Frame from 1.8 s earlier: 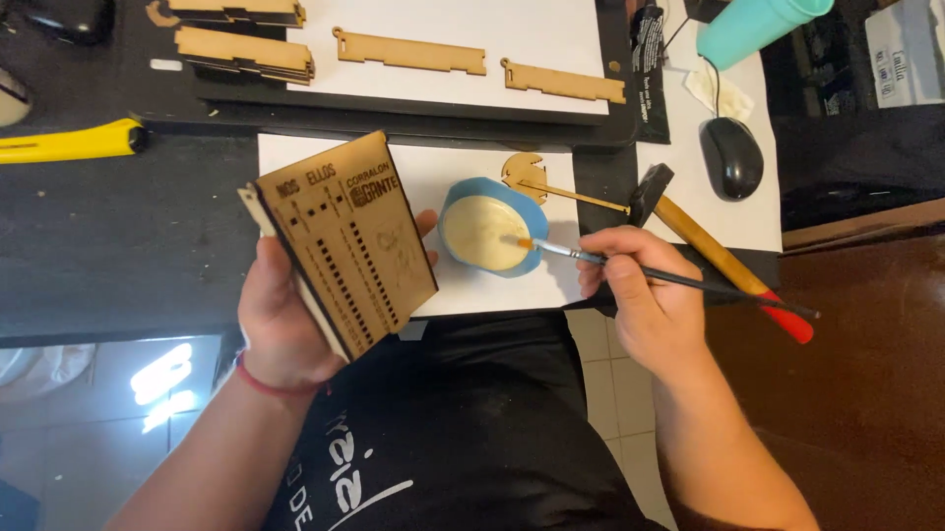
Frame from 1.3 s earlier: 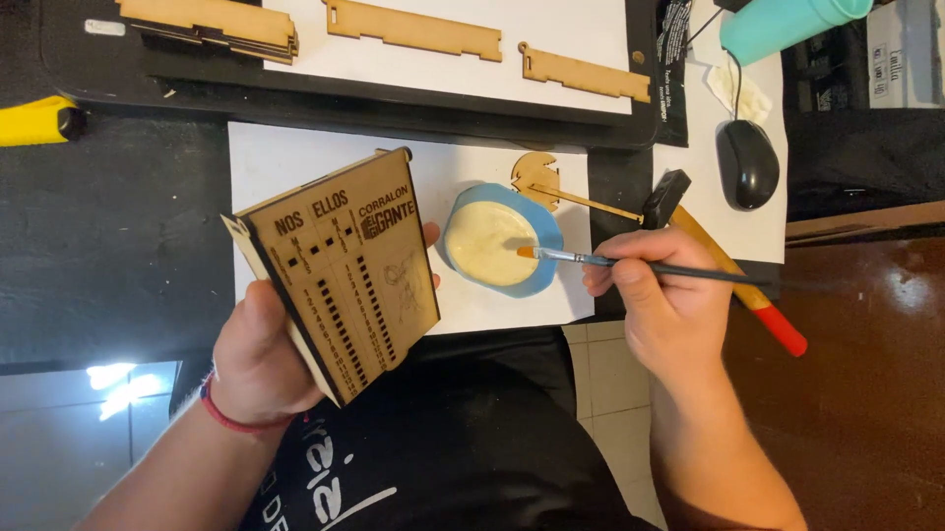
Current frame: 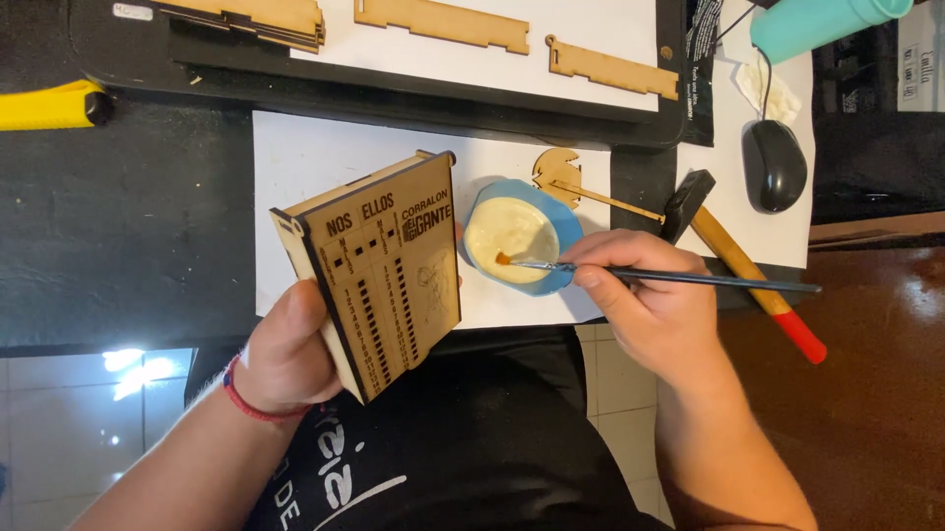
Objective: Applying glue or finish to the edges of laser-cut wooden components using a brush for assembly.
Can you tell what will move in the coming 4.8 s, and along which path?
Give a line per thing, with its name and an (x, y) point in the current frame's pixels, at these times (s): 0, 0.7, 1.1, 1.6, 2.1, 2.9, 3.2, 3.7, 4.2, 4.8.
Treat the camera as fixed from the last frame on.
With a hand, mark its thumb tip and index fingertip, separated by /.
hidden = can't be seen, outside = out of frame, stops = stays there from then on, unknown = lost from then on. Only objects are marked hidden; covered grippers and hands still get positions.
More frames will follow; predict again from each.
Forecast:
engraved wooden scorekeeper box: (376, 273) (370, 257) (372, 297) outside outside (464, 518) (478, 509) (482, 520) outside (486, 516)
black-handled paintbrush: (659, 276) (728, 246) (744, 257) outside outside outside outside outside outside outside
left hand: (302, 269)/(426, 210) (267, 260)/(410, 189) (224, 300)/(418, 204) outside/(525, 396) outside/(543, 420) (295, 500)/(542, 421) (313, 486)/(540, 398) (320, 502)/(548, 402) (329, 520)/(563, 460) (325, 492)/(545, 413)
right hand: (576, 259)/(575, 265) (677, 232)/(657, 243) (751, 244)/(712, 249) outside/(761, 478) outside outside outside outside outside outside

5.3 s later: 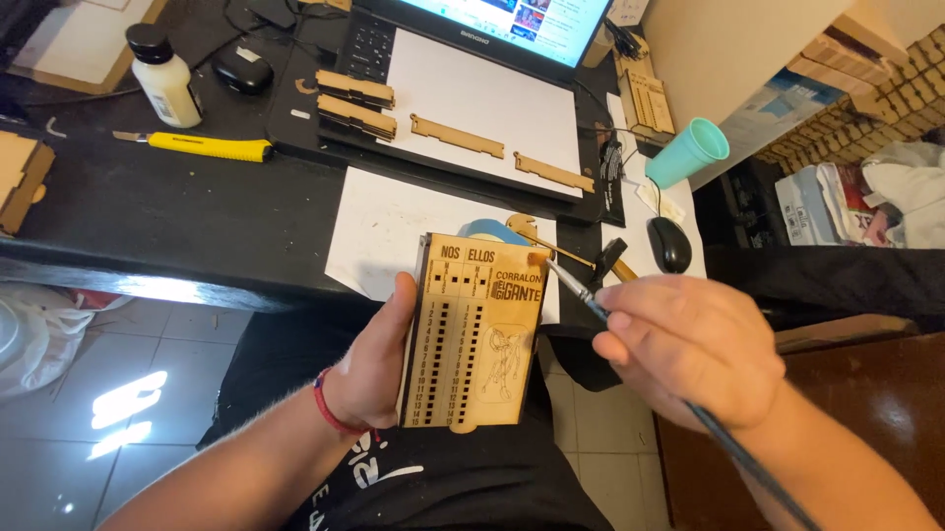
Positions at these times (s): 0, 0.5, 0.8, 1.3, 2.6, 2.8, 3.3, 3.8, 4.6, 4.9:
black-handled paintbrush: (672, 383) (601, 403) (612, 388) (578, 395) (595, 395) (641, 372) (704, 397) (644, 403) (639, 434) (669, 407)
left hand: (403, 278)/(511, 287) (399, 294)/(507, 288) (403, 302)/(506, 286) (397, 303)/(499, 290) (401, 312)/(502, 305) (389, 288)/(498, 277) (398, 282)/(523, 300) (398, 292)/(514, 290) (390, 286)/(506, 286) (400, 282)/(515, 293)
right hand: (596, 344)/(616, 329) (560, 375)/(572, 358) (563, 368)/(572, 350) (543, 364)/(549, 354) (550, 335)/(538, 343) (570, 324)/(571, 319) (602, 364)/(600, 348) (583, 350)/(588, 340) (570, 395)/(577, 379) (581, 389)/(577, 377)

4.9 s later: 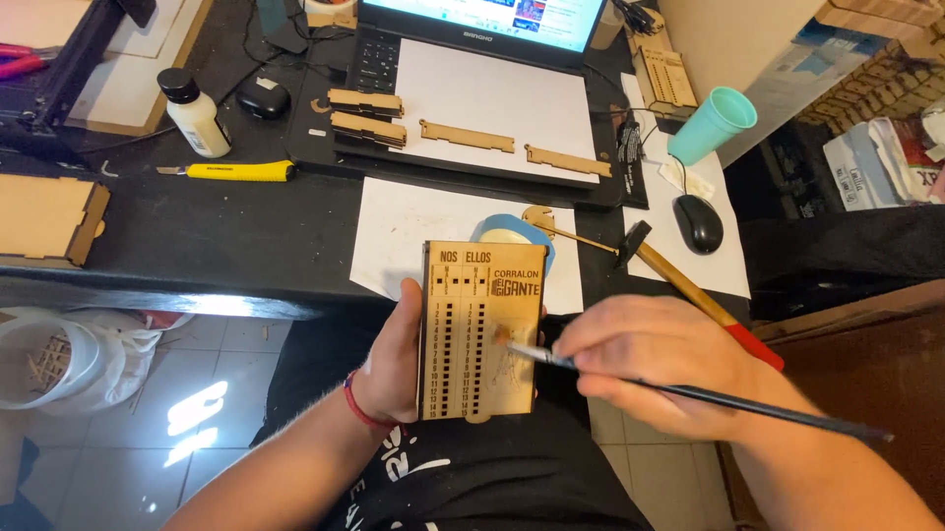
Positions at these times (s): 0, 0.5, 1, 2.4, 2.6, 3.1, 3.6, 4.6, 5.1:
engraved wooden scorekeeper box: (481, 330) (482, 332) (429, 296) (450, 287) (453, 293) (470, 308) (466, 305) (444, 293) (458, 292)
black-handled paintbrush: (679, 389) (710, 339) (697, 262) (615, 250) (621, 249) (560, 314) (581, 294) (613, 265) (576, 254)
left hand: (409, 283)/(525, 285) (409, 282)/(536, 279) (343, 267)/(461, 249) (396, 256)/(461, 244) (397, 264)/(467, 255) (412, 274)/(493, 275) (419, 284)/(491, 276) (390, 263)/(460, 249) (410, 266)/(471, 249)
right hand: (588, 376)/(586, 364) (627, 327)/(629, 325) (621, 259)/(617, 255) (585, 241)/(583, 252) (604, 235)/(602, 248) (501, 287)/(507, 295) (524, 265)/(524, 284) (568, 260)/(567, 254) (538, 257)/(533, 257)

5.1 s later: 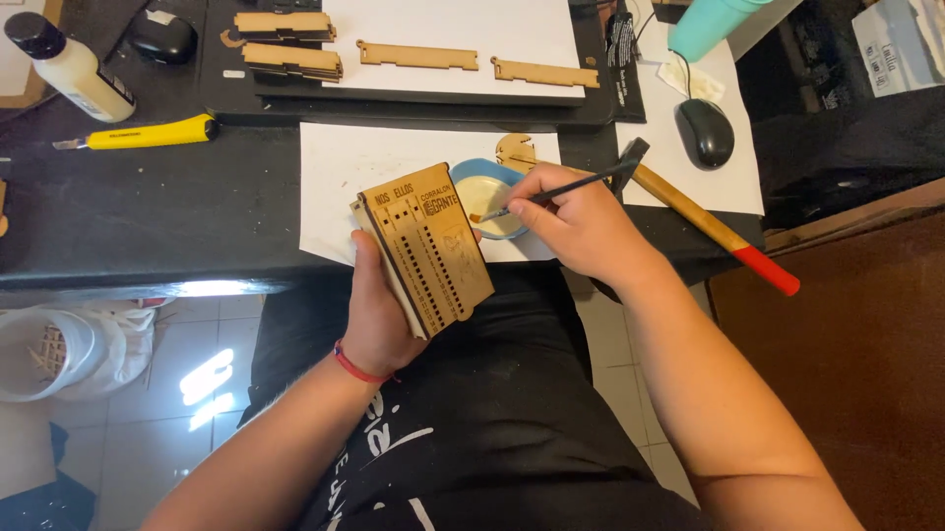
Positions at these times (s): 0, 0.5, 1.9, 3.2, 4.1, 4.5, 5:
engraved wooden scorekeeper box: (424, 251) (431, 250) (455, 269) (447, 266) stops
black-handled paintbrush: (558, 190) (621, 154) (575, 249) (579, 290) (568, 328) (560, 379) (577, 331)
left hand: (358, 228)/(435, 197) (363, 225)/(443, 200) (385, 246)/(468, 225) (393, 243)/(461, 230) (366, 240)/(464, 216) (365, 244)/(460, 219) (358, 243)/(474, 224)
right hand: (514, 199)/(508, 199) (582, 153)/(580, 168) (504, 235)/(519, 232) (494, 249)/(511, 254) (479, 303)/(491, 289) (470, 342)/(477, 344) (472, 327)/(482, 315)

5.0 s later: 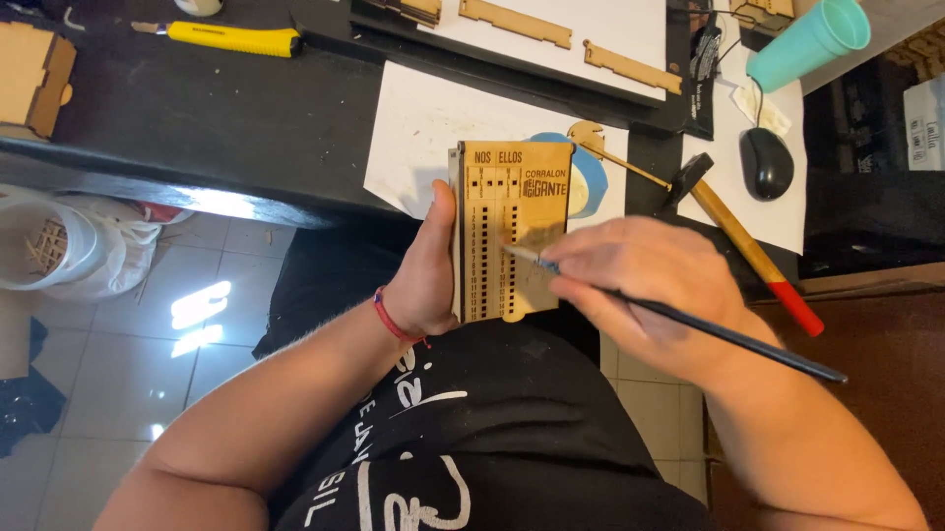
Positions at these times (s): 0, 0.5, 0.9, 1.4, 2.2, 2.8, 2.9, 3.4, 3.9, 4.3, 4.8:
engraved wooden scorekeeper box: (511, 230) (507, 221) (506, 222) (523, 243) (521, 252) (516, 239) (512, 238) (504, 235) (500, 235) (495, 233) (492, 239)
black-handled paintbrush: (661, 310) (681, 308) (649, 356) (703, 279) (750, 253) (634, 298) (655, 274) (679, 260) (651, 276) (725, 260) (738, 279)
left hand: (437, 187)/(547, 195) (429, 177)/(546, 176) (426, 178)/(548, 183) (447, 195)/(558, 205) (453, 208)/(555, 217) (451, 206)/(538, 219) (450, 204)/(538, 219) (451, 208)/(533, 228) (439, 199)/(525, 211) (423, 164)/(540, 178) (422, 168)/(531, 180)
right hand: (551, 289)/(562, 279) (562, 321)/(562, 312) (545, 338)/(562, 326) (599, 254)/(613, 238) (657, 209)/(658, 220) (557, 238)/(558, 247) (586, 222)/(588, 233) (621, 205)/(614, 224) (595, 220)/(597, 230) (634, 223)/(635, 228) (647, 232)/(651, 244)

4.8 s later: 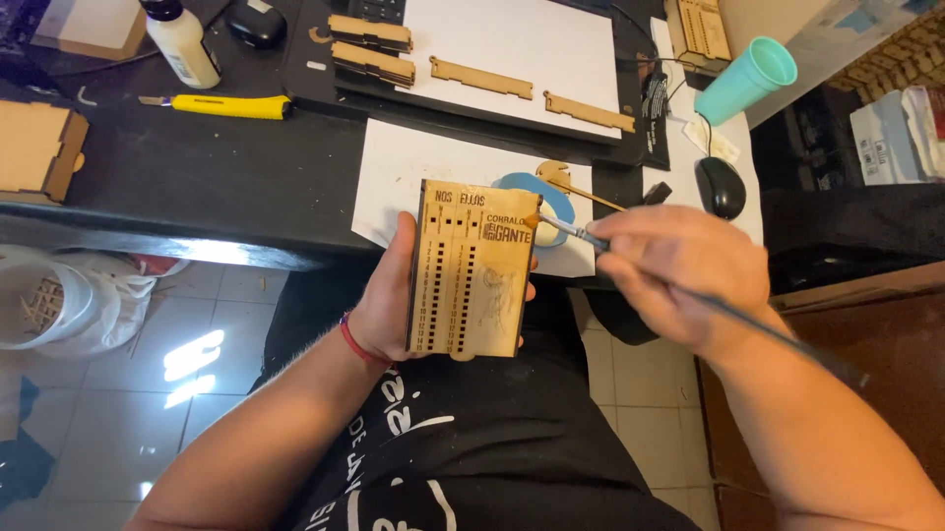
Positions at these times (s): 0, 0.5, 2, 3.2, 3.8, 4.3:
engraved wooden scorekeeper box: (472, 270) (480, 280) (479, 286) (467, 235) (471, 249) (488, 266)
black-handled paintbrush: (687, 292) (654, 342) (639, 292) (611, 231) (666, 202) (625, 218)
left hand: (406, 211)/(505, 215) (413, 218)/(524, 238) (425, 233)/(526, 245) (415, 197)/(484, 205) (413, 205)/(486, 213) (429, 215)/(510, 222)
right hand: (605, 255)/(610, 266) (572, 319)/(598, 324) (550, 281)/(576, 285) (566, 224)/(570, 232) (644, 181)/(642, 199) (579, 210)/(585, 211)

